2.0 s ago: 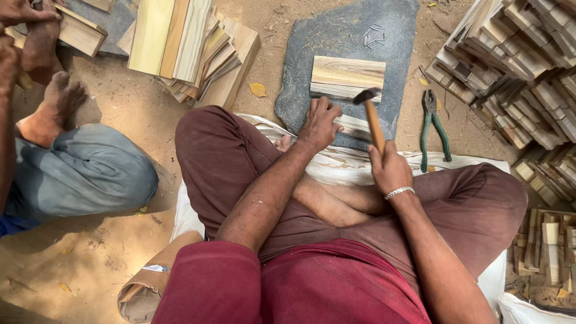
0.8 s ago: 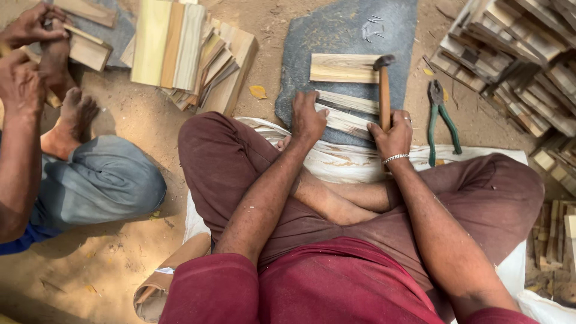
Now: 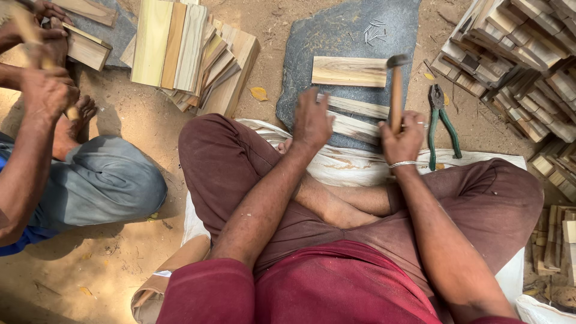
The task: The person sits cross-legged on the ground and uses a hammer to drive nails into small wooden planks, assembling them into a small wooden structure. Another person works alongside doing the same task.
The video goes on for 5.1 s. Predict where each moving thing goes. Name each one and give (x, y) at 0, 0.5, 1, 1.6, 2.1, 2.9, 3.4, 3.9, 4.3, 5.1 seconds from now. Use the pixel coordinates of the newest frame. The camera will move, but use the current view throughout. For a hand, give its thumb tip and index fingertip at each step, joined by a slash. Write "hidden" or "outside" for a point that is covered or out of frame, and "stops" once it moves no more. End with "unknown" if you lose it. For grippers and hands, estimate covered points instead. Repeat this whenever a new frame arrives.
claw hammer with wooden handle: (396, 103) (407, 69) (407, 103) (391, 129) (384, 124) (400, 125) (415, 140) (379, 132) (391, 134) (393, 136)
whitish grained wooden plank: (351, 127) (349, 126) (350, 130) (351, 108) (352, 103) (358, 109) (350, 118) (354, 113) (347, 113) (352, 116)
left hand: (334, 119)/(328, 96) (341, 127)/(341, 117) (337, 140)/(348, 114) (328, 105)/(335, 100) (333, 99)/(337, 94) (328, 104)/(338, 92) (325, 122)/(337, 100) (331, 115)/(333, 109) (326, 112)/(333, 108) (384, 31)/(387, 31)
right hand: (380, 121)/(395, 120) (410, 83)/(417, 84) (399, 121)/(406, 103) (387, 153)/(395, 121) (389, 148)/(391, 113) (384, 144)/(401, 111) (401, 152)/(429, 121) (390, 156)/(407, 124) (385, 157)/(403, 124) (387, 159)/(406, 127)

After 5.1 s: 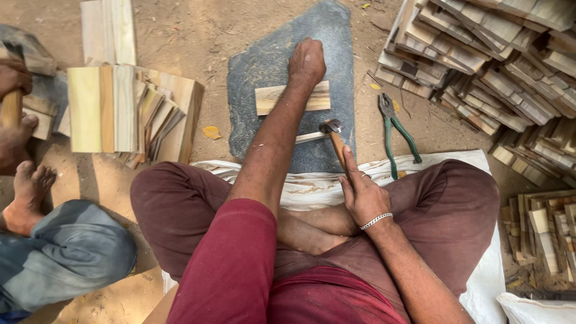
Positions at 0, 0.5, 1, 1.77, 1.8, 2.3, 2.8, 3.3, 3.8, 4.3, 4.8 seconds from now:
claw hammer with wooden handle: (341, 157) (343, 158) (341, 156) (332, 161) (336, 163) (346, 165) (341, 157) (351, 161) (329, 147) (360, 153) (322, 121)
whitish grained wooden plank: (304, 140) (304, 140) (306, 140) (309, 140) (310, 141) (307, 134) (307, 139) (310, 136) (307, 136) (317, 141) (299, 145)
narrow pale wooden strip: (304, 137) (304, 137) (305, 136) (309, 135) (309, 136) (307, 130) (307, 135) (308, 132) (305, 132) (314, 130) (295, 130)
left hand: (317, 54)/(319, 53) (295, 122)/(298, 121) (298, 136)/(298, 136) (300, 139)/(300, 137) (300, 139)/(300, 138) (295, 137)/(296, 137) (296, 139)/(296, 136) (293, 140)/(290, 127) (295, 141)/(291, 128) (302, 143)/(302, 130) (274, 136)/(259, 118)
right hand: (340, 180)/(350, 147) (342, 180)/(351, 147) (341, 179)/(347, 145) (333, 182)/(345, 167) (333, 180)/(344, 170) (334, 180)/(348, 179) (342, 176)/(353, 173) (336, 175)/(346, 171) (334, 171)/(350, 173) (351, 170)/(366, 174) (311, 134)/(317, 114)

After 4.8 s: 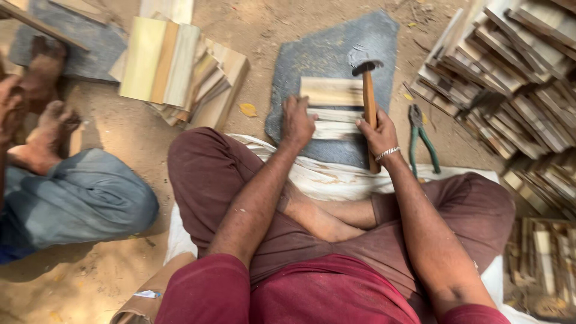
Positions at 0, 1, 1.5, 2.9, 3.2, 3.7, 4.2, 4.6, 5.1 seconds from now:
claw hammer with wooden handle: (370, 110) (376, 116) (426, 47) (411, 117) (379, 116) (409, 101) (409, 99) (405, 169) (445, 151)
whitish grained wooden plank: (337, 131) (341, 138) (345, 138) (351, 106) (348, 101) (347, 101) (346, 100) (352, 102) (368, 113)
narrow pale wooden strip: (337, 116) (342, 122) (347, 123) (353, 101) (350, 97) (348, 95) (347, 94) (355, 99) (371, 106)
wide tan plank with dark grain: (333, 92) (333, 92) (333, 92) (353, 103) (347, 95) (341, 92) (340, 90) (349, 103) (368, 107)
left hand: (318, 116)/(307, 96) (323, 122)/(314, 107) (332, 148)/(334, 112) (316, 98)/(321, 94) (313, 95)/(317, 88) (316, 89)/(319, 87) (315, 88)/(318, 84) (326, 103)/(327, 90) (362, 100)/(360, 98)
right hand: (357, 120)/(366, 102) (364, 132)/(377, 120) (412, 70)/(417, 64) (398, 124)/(410, 107) (379, 136)/(391, 97) (396, 136)/(410, 99) (380, 124)/(387, 86) (394, 169)/(420, 141) (420, 176)/(462, 143)

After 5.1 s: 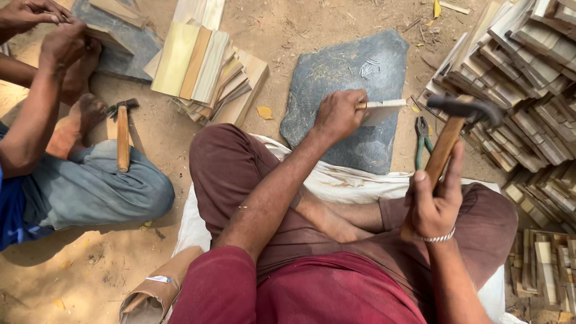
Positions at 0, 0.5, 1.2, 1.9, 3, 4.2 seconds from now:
claw hammer with wooden handle: (441, 155) (415, 135) (387, 173) (358, 194) stops
whitish grained wooden plank: (370, 121) (369, 119) (366, 114) (508, 231) hidden hidden
narrow pale wooden strip: (373, 115) (371, 113) (366, 107) (524, 219) hidden hidden
wide tan plank with dark grain: (375, 106) (374, 104) (367, 95) (549, 202) outside hidden
left hand: (364, 110)/(363, 108) (360, 105)/(364, 102) (351, 100)/(350, 100) (348, 117)/(347, 113) (346, 138)/(343, 133) (290, 89)/(277, 73)
right hand: (418, 177)/(456, 147) (399, 156)/(440, 126) (377, 182)/(391, 161) (536, 244)/(542, 245) outside (497, 197)/(515, 184)

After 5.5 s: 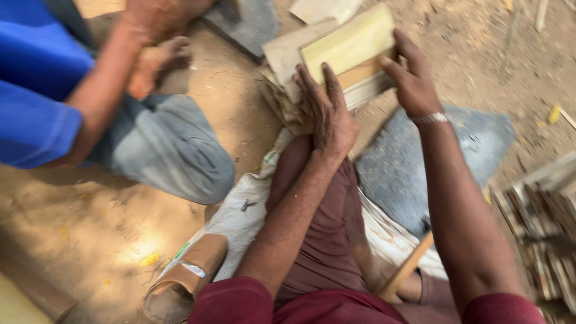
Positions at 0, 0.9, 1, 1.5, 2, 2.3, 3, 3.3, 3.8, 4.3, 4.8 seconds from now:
claw hammer with wooden handle: (409, 263) (409, 263) (409, 263) (409, 263) (409, 263) (409, 263) (444, 274) (437, 272) (492, 261) (466, 244) (467, 241)
wide yellow wooden plank: (347, 43) (425, 158) stops
narrow orange-brown wooden strip: (358, 74) (415, 176) stops
pale grey-white wooden plank: (367, 91) (410, 189) (410, 187) (414, 183) (411, 182) (411, 187) (411, 187) (411, 187) (411, 187) (416, 186) (418, 184)
left hand: (352, 108)/(322, 65) (402, 188)/(399, 147) (398, 187)/(395, 155) (396, 182)/(393, 164) (390, 180)/(389, 162) (390, 183)/(390, 159) (467, 132)/(464, 130) (464, 139)/(462, 132) (432, 180)/(433, 178) (425, 182)/(424, 185) (428, 185)/(426, 185)
right hand: (384, 60)/(395, 29) (428, 204)/(462, 190) (430, 206)/(463, 193) (439, 205)/(453, 197) (439, 206)/(454, 198) (445, 221)/(472, 217) (442, 266)/(465, 248) (438, 262)/(460, 244) (473, 264)/(480, 251) (455, 250)/(456, 247) (457, 248)/(459, 248)

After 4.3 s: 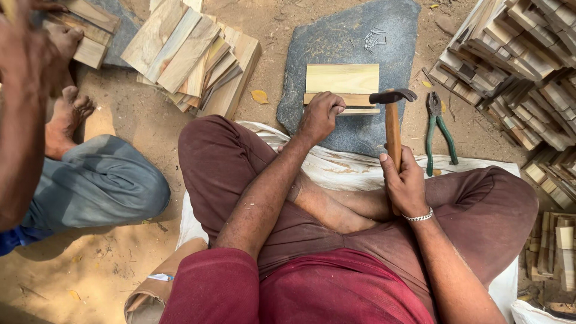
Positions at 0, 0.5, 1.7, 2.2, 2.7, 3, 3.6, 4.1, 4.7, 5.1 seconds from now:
claw hammer with wooden handle: (393, 144) (389, 141) (479, 165) (372, 124) (391, 126) (373, 133) (385, 115) (376, 114) (391, 110) (399, 60)
narrow orange-brown wooden strip: (345, 100) (345, 100) (345, 100) (345, 100) (345, 100) (345, 100) (345, 100) (343, 112) stops
pale grey-white wooden plank: (349, 112) (349, 109) (349, 106) (345, 112) (348, 108) (345, 109) (346, 120) (342, 132) (347, 130) (348, 125)
left hand: (338, 106)/(339, 108) (341, 107)/(340, 108) (333, 111)/(336, 97) (333, 113)/(335, 100) (329, 109)/(333, 101) (331, 112)/(333, 100) (329, 120)/(327, 107) (324, 123)/(314, 105) (329, 128)/(318, 102) (331, 129)/(333, 112)
right hand: (382, 155)/(386, 150) (379, 152)/(386, 151) (419, 159)/(419, 150) (377, 140)/(393, 145) (380, 143)/(394, 143) (368, 148)/(383, 148) (371, 130)/(381, 127) (365, 135)/(380, 128) (377, 127)/(389, 122) (407, 85)/(411, 84)

